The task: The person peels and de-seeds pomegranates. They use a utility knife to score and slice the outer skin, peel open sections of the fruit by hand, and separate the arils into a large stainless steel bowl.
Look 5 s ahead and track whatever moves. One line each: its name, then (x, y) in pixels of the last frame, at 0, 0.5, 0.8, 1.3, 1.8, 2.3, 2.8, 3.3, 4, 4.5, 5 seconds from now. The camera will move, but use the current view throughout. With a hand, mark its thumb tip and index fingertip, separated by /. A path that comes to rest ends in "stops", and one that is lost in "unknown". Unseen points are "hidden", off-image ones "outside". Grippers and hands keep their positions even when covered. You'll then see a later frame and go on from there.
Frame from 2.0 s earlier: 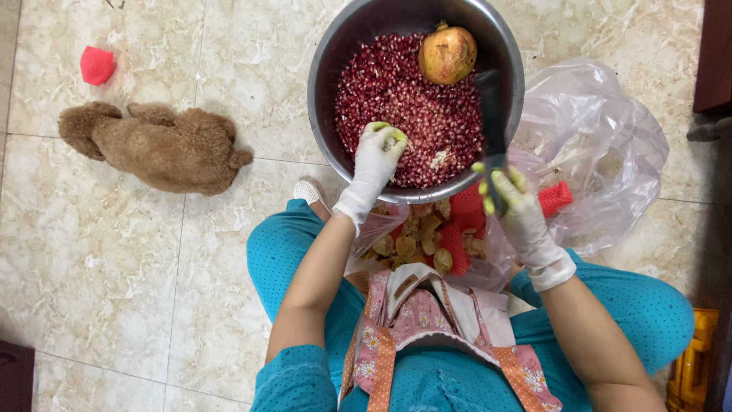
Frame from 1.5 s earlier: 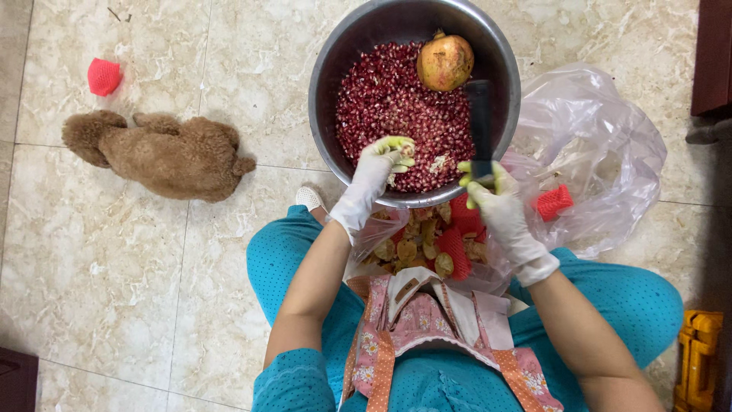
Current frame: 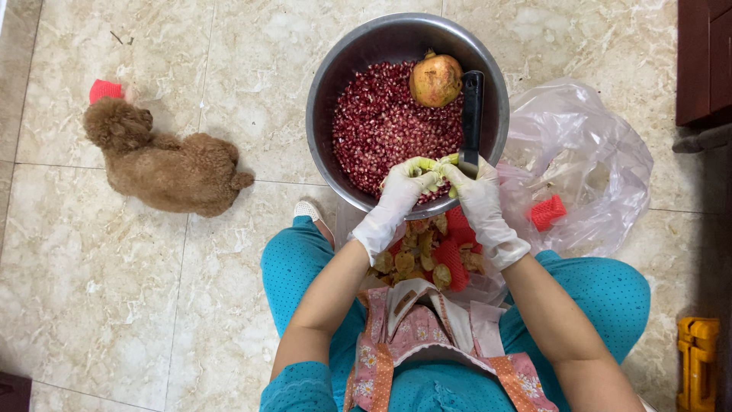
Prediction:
black-handled knife: (470, 144) (478, 144) (469, 147) (474, 147) (470, 148) (465, 151) (465, 150) (494, 141) (498, 143) (465, 157) (467, 156)
small pomegranate piece with pith: (438, 173) (443, 174) (441, 169) (443, 168) (441, 170) (445, 172) (441, 173) (419, 182) (400, 174) (441, 169) (439, 170)
left hand: (436, 175)/(440, 170) (440, 176)/(444, 172) (435, 171)/(439, 167) (433, 170)/(435, 168) (440, 177)/(441, 166) (446, 184)/(445, 167) (437, 171)/(441, 168) (426, 192)/(428, 187) (408, 172)/(407, 168) (437, 174)/(437, 165) (433, 170)/(437, 163)
right hand: (446, 166)/(446, 161) (453, 163)/(452, 164) (445, 174)/(448, 162) (452, 170)/(449, 163) (448, 173)/(447, 169) (450, 171)/(447, 173) (444, 177)/(445, 175) (466, 163)/(468, 151) (475, 165)/(470, 155) (445, 171)/(444, 167) (446, 173)/(446, 167)

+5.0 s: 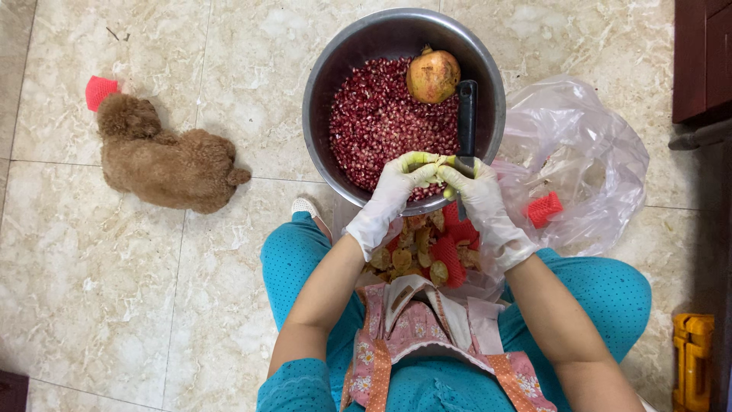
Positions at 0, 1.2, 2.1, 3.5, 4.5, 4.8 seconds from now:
black-handled knife: (467, 151) (475, 147) (463, 152) (463, 155) (489, 144) (507, 146)
small pomegranate piece with pith: (438, 166) (440, 166) (433, 165) (434, 166) (426, 228) hidden
left hand: (432, 165)/(436, 159) (434, 164)/(442, 157) (423, 174)/(427, 153) (433, 177)/(433, 160) (433, 236)/(437, 229) (413, 196)/(414, 185)
right hand: (445, 169)/(446, 163) (447, 166)/(451, 153) (441, 172)/(441, 159) (443, 171)/(442, 171) (461, 162)/(466, 145) (493, 148)/(472, 149)

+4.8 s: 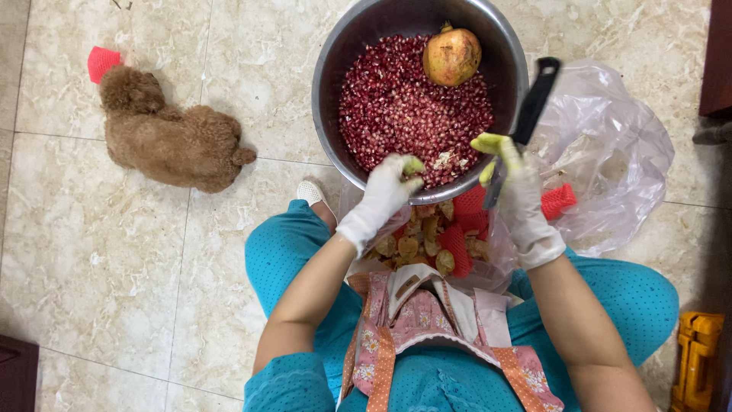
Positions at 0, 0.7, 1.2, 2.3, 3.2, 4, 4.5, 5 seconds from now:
black-handled knife: (520, 135) (526, 190) (520, 180) (471, 175) (472, 172) (474, 173) (496, 170) (508, 173)
pale clump of pith and arils: (444, 161) (444, 161) (438, 156) (444, 159) (445, 161) (443, 159) (431, 219) hidden
left hand: (420, 185)/(421, 173) (433, 251)/(446, 240) (442, 160)/(440, 148) (448, 172)/(442, 155) (440, 165)/(443, 157) (439, 164)/(441, 151) (438, 212)/(440, 212) (416, 140)/(414, 141)
right hand: (505, 137)/(483, 138) (512, 165)/(507, 139) (512, 172)/(531, 129) (451, 156)/(449, 160) (451, 153)/(449, 150) (446, 161)/(448, 151) (473, 153)/(474, 144) (488, 156)/(486, 147)

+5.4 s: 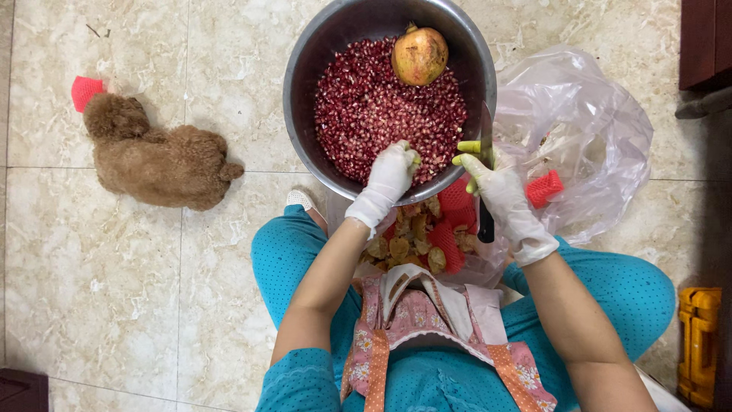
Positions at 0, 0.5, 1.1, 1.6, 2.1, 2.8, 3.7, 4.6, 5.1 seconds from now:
black-handled knife: (486, 173) (482, 170) (484, 175) (492, 184) (488, 175) (474, 214) (458, 231) (469, 220) (471, 214)
yellow-orange pomegranate: (420, 56) (420, 56) (420, 56) (420, 56) (415, 44) (408, 158) (379, 184) (392, 181) (396, 186)
left hand: (409, 159)/(412, 160) (419, 169)/(417, 155) (421, 186)/(425, 189) (422, 132)/(421, 131) (436, 54)/(376, 41) (378, 145)/(405, 129) (399, 191)/(368, 139) (395, 182)/(377, 141) (367, 166)/(391, 153)
right hand: (464, 156)/(460, 146) (461, 156)/(456, 147) (464, 160)/(458, 150) (481, 160)/(469, 151) (477, 153)/(464, 143) (441, 179)/(444, 137) (421, 198)/(418, 162) (441, 190)/(431, 164) (442, 209)/(431, 169)

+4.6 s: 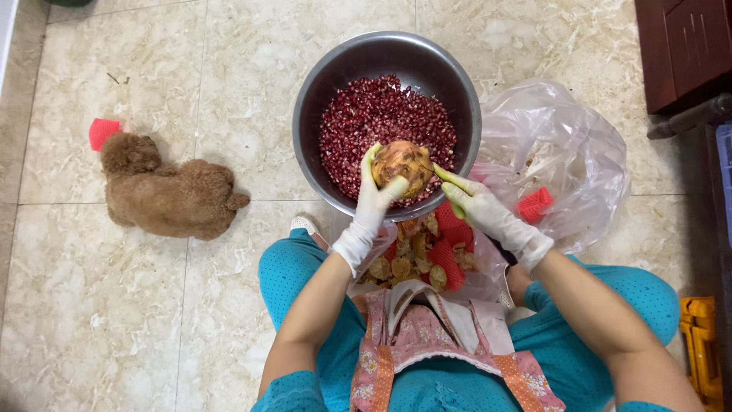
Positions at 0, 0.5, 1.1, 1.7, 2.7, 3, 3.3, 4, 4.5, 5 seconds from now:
black-handled knife: (471, 219) (473, 211) (471, 208) (472, 211) (471, 209) (456, 211) (454, 211) (455, 210) (470, 201) (470, 211)
yellow-orange pomegranate: (401, 169) (403, 179) (404, 167) (406, 173) (407, 177) (407, 176) (405, 175) (404, 183) (406, 174) (346, 150)
round pomegranate rind cap: hidden hidden hidden hidden hidden hidden hidden (421, 149) (447, 140) (432, 158)
left hand: (402, 180)/(384, 147) (375, 169)/(395, 160) (414, 184)/(381, 148) (381, 164)/(395, 155) (383, 164)/(411, 169) (383, 168)/(408, 168) (383, 166)/(405, 165) (408, 184)/(396, 162) (407, 186)/(394, 152) (386, 158)/(376, 133)
right hand: (444, 190)/(434, 168) (446, 206)/(434, 172) (440, 188)/(434, 160) (444, 194)/(436, 167) (441, 190)/(435, 161) (436, 173)/(426, 163) (434, 171)/(425, 162) (432, 171)/(423, 164) (461, 145)/(462, 178) (445, 174)/(439, 188)

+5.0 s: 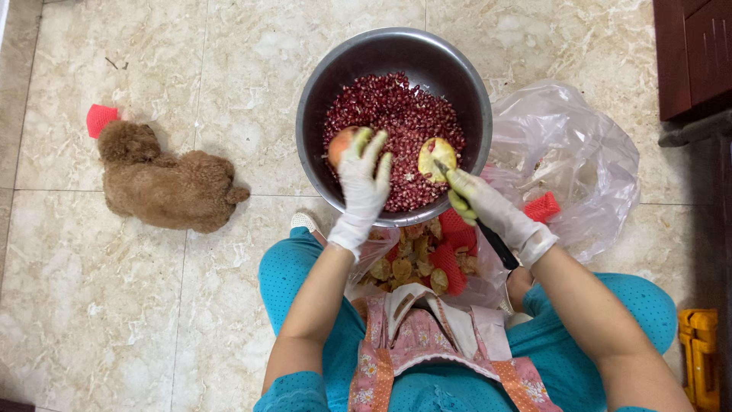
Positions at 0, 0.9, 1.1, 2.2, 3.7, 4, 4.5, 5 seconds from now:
black-handled knife: (475, 214) (473, 217) (475, 213) (463, 216) (489, 218) (495, 215) stops
round pomegranate rind cap: (437, 159) (426, 171) (429, 170) (411, 179) (421, 258) stops
left hand: (390, 158)/(381, 132) (412, 166)/(414, 150) (414, 169)/(417, 151) (401, 172)/(399, 167) (406, 169)/(402, 169) (404, 157)/(399, 158) (436, 179)/(438, 172) (431, 166)/(425, 169)
right hand: (450, 175)/(444, 190) (444, 183)/(443, 200) (452, 178)/(456, 203) (438, 173)/(429, 158) (467, 177)/(454, 171) (475, 171)/(460, 168) (479, 170)/(462, 167) (481, 168)/(463, 166)

